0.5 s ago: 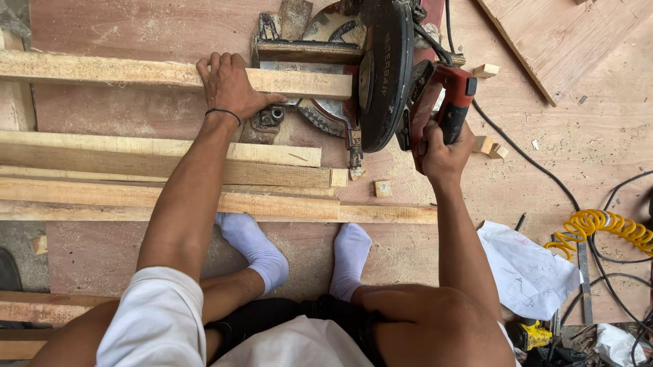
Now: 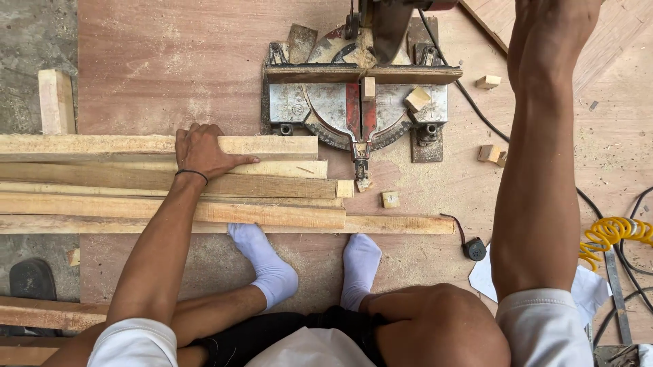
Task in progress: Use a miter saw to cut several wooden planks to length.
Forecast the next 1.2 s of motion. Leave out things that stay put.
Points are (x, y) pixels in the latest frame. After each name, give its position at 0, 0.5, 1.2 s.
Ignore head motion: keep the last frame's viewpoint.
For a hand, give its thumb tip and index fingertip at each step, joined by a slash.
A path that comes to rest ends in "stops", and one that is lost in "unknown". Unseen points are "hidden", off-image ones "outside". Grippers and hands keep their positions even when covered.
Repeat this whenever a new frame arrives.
long pale wooden plank: (155, 147) (162, 150) (186, 144)
miter saw head with red handle: (396, 18) outside outside
small narrow wood offcut: (369, 88) (369, 88) (409, 218)
small square wood offcut: (417, 99) (417, 99) (412, 226)
right hand: outside/(545, 13) (354, 98)/(381, 87) (414, 228)/(422, 219)

